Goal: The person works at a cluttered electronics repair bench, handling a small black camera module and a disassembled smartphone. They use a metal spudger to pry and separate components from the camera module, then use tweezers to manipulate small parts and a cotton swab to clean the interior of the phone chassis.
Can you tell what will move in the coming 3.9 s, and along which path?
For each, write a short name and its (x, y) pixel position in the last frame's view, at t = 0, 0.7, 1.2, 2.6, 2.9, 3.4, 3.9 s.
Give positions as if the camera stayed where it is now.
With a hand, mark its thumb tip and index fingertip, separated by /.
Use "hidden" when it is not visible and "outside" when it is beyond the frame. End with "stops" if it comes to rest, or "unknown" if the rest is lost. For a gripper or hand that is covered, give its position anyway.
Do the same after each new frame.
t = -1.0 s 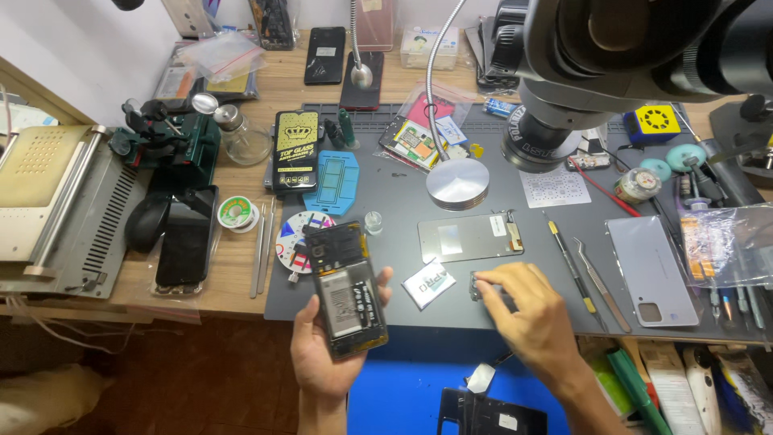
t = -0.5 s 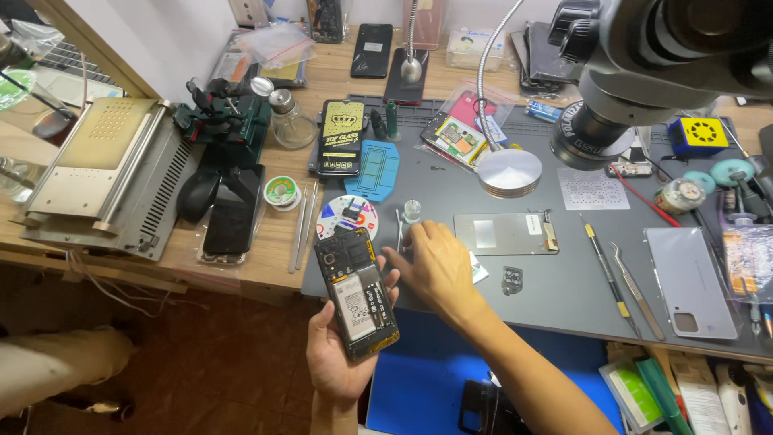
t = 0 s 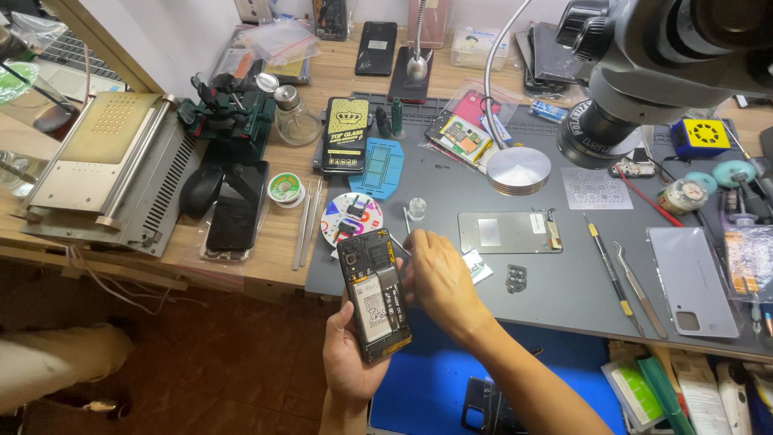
disassembled smartphone chassis: (373, 295) (468, 299) (491, 286) (498, 293) (493, 294) (393, 298) (434, 304)
white cotton swab: (400, 247) (594, 251) (597, 275) (588, 279) (604, 279) (462, 251) (583, 279)
small white printed packet: (476, 267) (476, 267) (476, 267) (476, 267) (476, 267) (535, 270) (600, 273)
left hand: (351, 301)/(375, 263) (445, 290)/(482, 267) (467, 277)/(506, 257) (475, 280)/(514, 266) (468, 282)/(509, 266) (367, 298)/(398, 263) (433, 304)/(422, 270)
right hand: (414, 280)/(411, 252) (580, 258)/(583, 258) (570, 267)/(568, 260) (571, 272)/(573, 267) (592, 269)/(582, 255) (460, 283)/(452, 257) (556, 271)/(583, 233)

